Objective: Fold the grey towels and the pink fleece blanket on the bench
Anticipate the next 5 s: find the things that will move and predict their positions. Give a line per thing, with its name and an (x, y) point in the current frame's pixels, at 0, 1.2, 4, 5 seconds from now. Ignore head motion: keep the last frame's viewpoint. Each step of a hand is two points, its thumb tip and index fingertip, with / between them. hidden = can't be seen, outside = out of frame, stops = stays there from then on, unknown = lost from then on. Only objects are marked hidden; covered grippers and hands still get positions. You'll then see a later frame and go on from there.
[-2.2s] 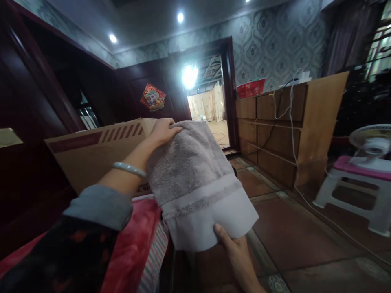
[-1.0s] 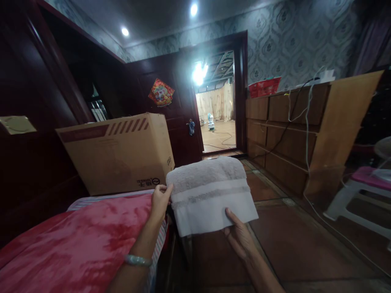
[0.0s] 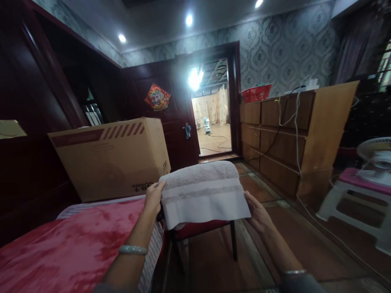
right hand: (243, 190)/(238, 192) (235, 168)/(234, 169) unknown

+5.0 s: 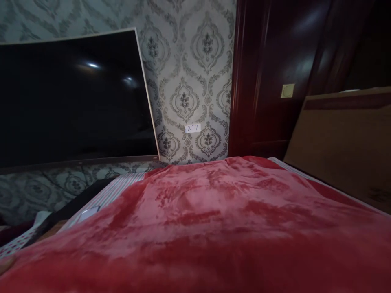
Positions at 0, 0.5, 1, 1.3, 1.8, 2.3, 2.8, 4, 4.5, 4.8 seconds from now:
pink fleece blanket: hidden hidden (220, 211) (220, 204) (214, 197) (204, 182) (210, 185) (217, 198) (214, 199) (209, 193)

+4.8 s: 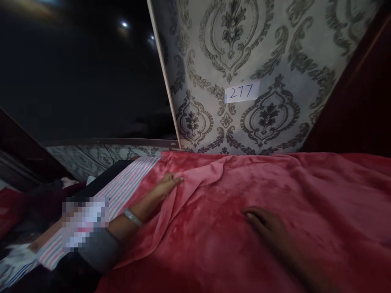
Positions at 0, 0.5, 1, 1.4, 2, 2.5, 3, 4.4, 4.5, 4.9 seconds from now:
pink fleece blanket: (257, 212) (260, 212) (251, 200) (245, 199) (242, 205) (244, 237) (259, 277) outside outside (297, 268)
left hand: (183, 179)/(182, 180) (176, 172)/(180, 174) (154, 153)/(150, 154) (163, 160)/(161, 158) (161, 178)/(158, 173) (106, 241)/(113, 232) (87, 258)/(84, 267) (129, 235)/(133, 222) unknown
right hand: (248, 214)/(242, 215) (249, 214)/(243, 216) (247, 213)/(242, 215) (247, 213)/(242, 215) (250, 217)/(245, 219) (248, 226)/(245, 220) outside outside outside unknown

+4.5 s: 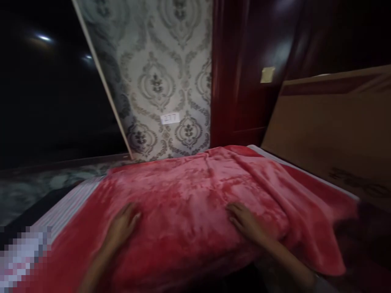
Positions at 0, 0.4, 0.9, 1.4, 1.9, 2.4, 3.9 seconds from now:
pink fleece blanket: (189, 210) (195, 196) (201, 186) (208, 180) (204, 181) hidden (203, 181)
right hand: (231, 216)/(225, 210) (289, 188)/(284, 183) (305, 175)/(303, 177) (264, 193)/(262, 193) (258, 161)/(257, 161) unknown

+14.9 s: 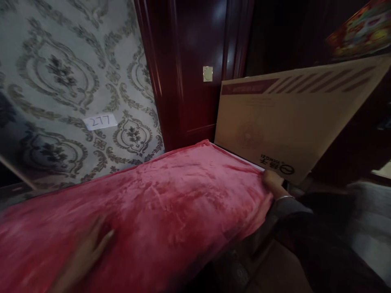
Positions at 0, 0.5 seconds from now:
pink fleece blanket: (144, 216) (156, 204)
left hand: (116, 226)/(114, 210) (155, 211)/(154, 199)
right hand: (261, 173)/(262, 175) (239, 161)/(243, 163)

